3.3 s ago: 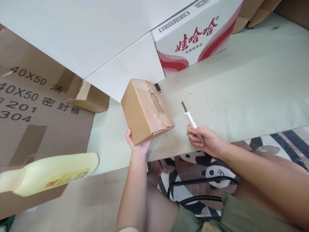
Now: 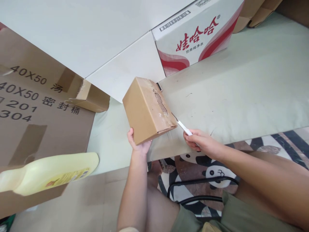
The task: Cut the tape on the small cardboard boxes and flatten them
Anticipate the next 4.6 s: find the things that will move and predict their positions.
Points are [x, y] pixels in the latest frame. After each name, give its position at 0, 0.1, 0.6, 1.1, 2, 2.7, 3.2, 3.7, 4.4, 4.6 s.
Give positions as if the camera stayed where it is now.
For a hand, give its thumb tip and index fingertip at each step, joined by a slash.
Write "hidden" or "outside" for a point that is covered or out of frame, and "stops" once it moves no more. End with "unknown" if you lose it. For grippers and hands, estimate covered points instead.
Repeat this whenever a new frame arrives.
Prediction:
small brown cardboard box: [148, 110] [148, 110] [150, 110] [152, 110] [150, 111] [152, 112] [158, 116] stops
white utility knife: [184, 128] [184, 128] [186, 127] [190, 126] [193, 121] [197, 116] [192, 119] [188, 123] stops
left hand: [132, 127]/[140, 121] [132, 127]/[140, 121] [133, 126]/[141, 120] [135, 126]/[143, 122] [134, 126]/[141, 121] [134, 129]/[140, 122] [140, 130]/[146, 127] stops
right hand: [184, 139]/[191, 141] [184, 139]/[191, 141] [185, 139]/[192, 141] [186, 138]/[194, 141] [186, 132]/[195, 137] [190, 124]/[197, 131] [186, 130]/[195, 132] [184, 133]/[192, 134] stops

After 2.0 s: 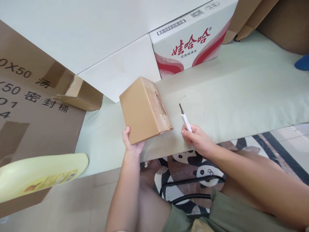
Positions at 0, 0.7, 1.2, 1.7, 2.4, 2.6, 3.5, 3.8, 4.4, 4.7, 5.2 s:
small brown cardboard box: [145, 111] [147, 112] [153, 116] [154, 117] stops
white utility knife: [186, 122] [190, 117] [185, 119] [181, 123] stops
left hand: [128, 126]/[136, 121] [129, 128]/[135, 122] [135, 130]/[140, 127] [136, 131]/[141, 127] [136, 130]/[141, 126] [135, 129]/[141, 126] [136, 130]/[142, 127] stops
right hand: [180, 132]/[188, 137] [184, 124]/[190, 131] [179, 130]/[188, 132] [177, 133]/[185, 134] [176, 134]/[183, 135] stops

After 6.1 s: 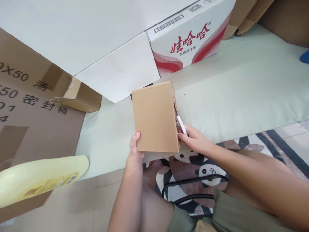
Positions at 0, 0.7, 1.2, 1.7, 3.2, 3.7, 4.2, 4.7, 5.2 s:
small brown cardboard box: [155, 118] [156, 118] [156, 118] [157, 118] [156, 118] [156, 118] [159, 109] [157, 106] [156, 105]
white utility knife: [181, 124] [181, 124] [182, 124] [182, 124] [181, 124] [181, 124] [183, 123] [178, 125] [176, 127]
left hand: [138, 132]/[144, 129] [139, 132]/[144, 128] [138, 132]/[145, 128] [139, 132]/[145, 129] [139, 132]/[145, 128] [139, 132]/[145, 128] [132, 133]/[134, 119] [162, 136]/[135, 119] [167, 133]/[143, 119]
right hand: [179, 135]/[182, 136] [179, 135]/[182, 137] [179, 135]/[183, 137] [179, 135]/[182, 137] [179, 135]/[181, 137] [179, 135]/[182, 137] [177, 130]/[181, 133] [175, 133]/[170, 130] [173, 136]/[167, 131]

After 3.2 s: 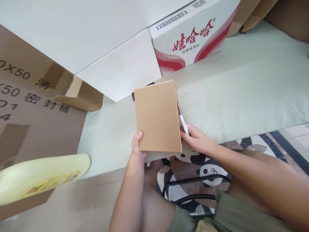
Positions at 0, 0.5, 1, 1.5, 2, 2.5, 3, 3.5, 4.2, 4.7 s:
small brown cardboard box: [158, 117] [158, 117] [161, 108] [159, 104] [158, 104] [154, 107] [155, 106] [158, 107] [153, 104] [150, 104]
white utility knife: [183, 123] [183, 123] [186, 123] [180, 125] [178, 126] [178, 120] [169, 128] [173, 129] [170, 135] [165, 140]
left hand: [141, 131]/[146, 127] [140, 131]/[147, 127] [134, 132]/[136, 118] [164, 135]/[137, 118] [169, 132]/[144, 118] [146, 133]/[125, 120] [150, 134]/[128, 120] [155, 135]/[134, 124] [157, 130]/[135, 124] [148, 130]/[128, 125]
right hand: [181, 134]/[183, 136] [181, 135]/[184, 136] [179, 130]/[183, 133] [177, 133]/[171, 129] [175, 136]/[169, 130] [181, 126]/[177, 129] [176, 134]/[169, 133] [177, 134]/[168, 129] [172, 143]/[164, 137] [173, 148]/[165, 149]

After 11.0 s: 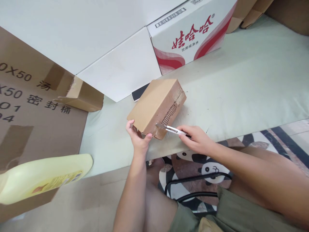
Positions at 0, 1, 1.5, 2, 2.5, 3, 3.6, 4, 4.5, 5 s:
small brown cardboard box: [157, 108] [157, 108] [156, 108] [152, 109] [158, 114] [159, 106] [142, 98] [137, 99] [162, 98] [164, 100]
white utility knife: [173, 130] [173, 129] [176, 126] [196, 106] [210, 101] [196, 112] [204, 104] [199, 107] [204, 106] [182, 117]
left hand: [152, 135]/[133, 122] [151, 137]/[133, 122] [143, 136]/[129, 121] [128, 135]/[124, 123] [120, 126]/[135, 118] [146, 123]/[148, 123] [152, 128]/[126, 117] [146, 128]/[134, 121] [157, 126]/[153, 119] [159, 128]/[150, 117]
right hand: [179, 135]/[176, 136] [179, 134]/[176, 135] [181, 130]/[179, 132] [196, 115]/[196, 119] [200, 106]/[203, 110] [187, 116]/[182, 111] [196, 106]/[193, 105] [191, 110]/[189, 110] [197, 105]/[193, 101] [184, 121]/[178, 120]

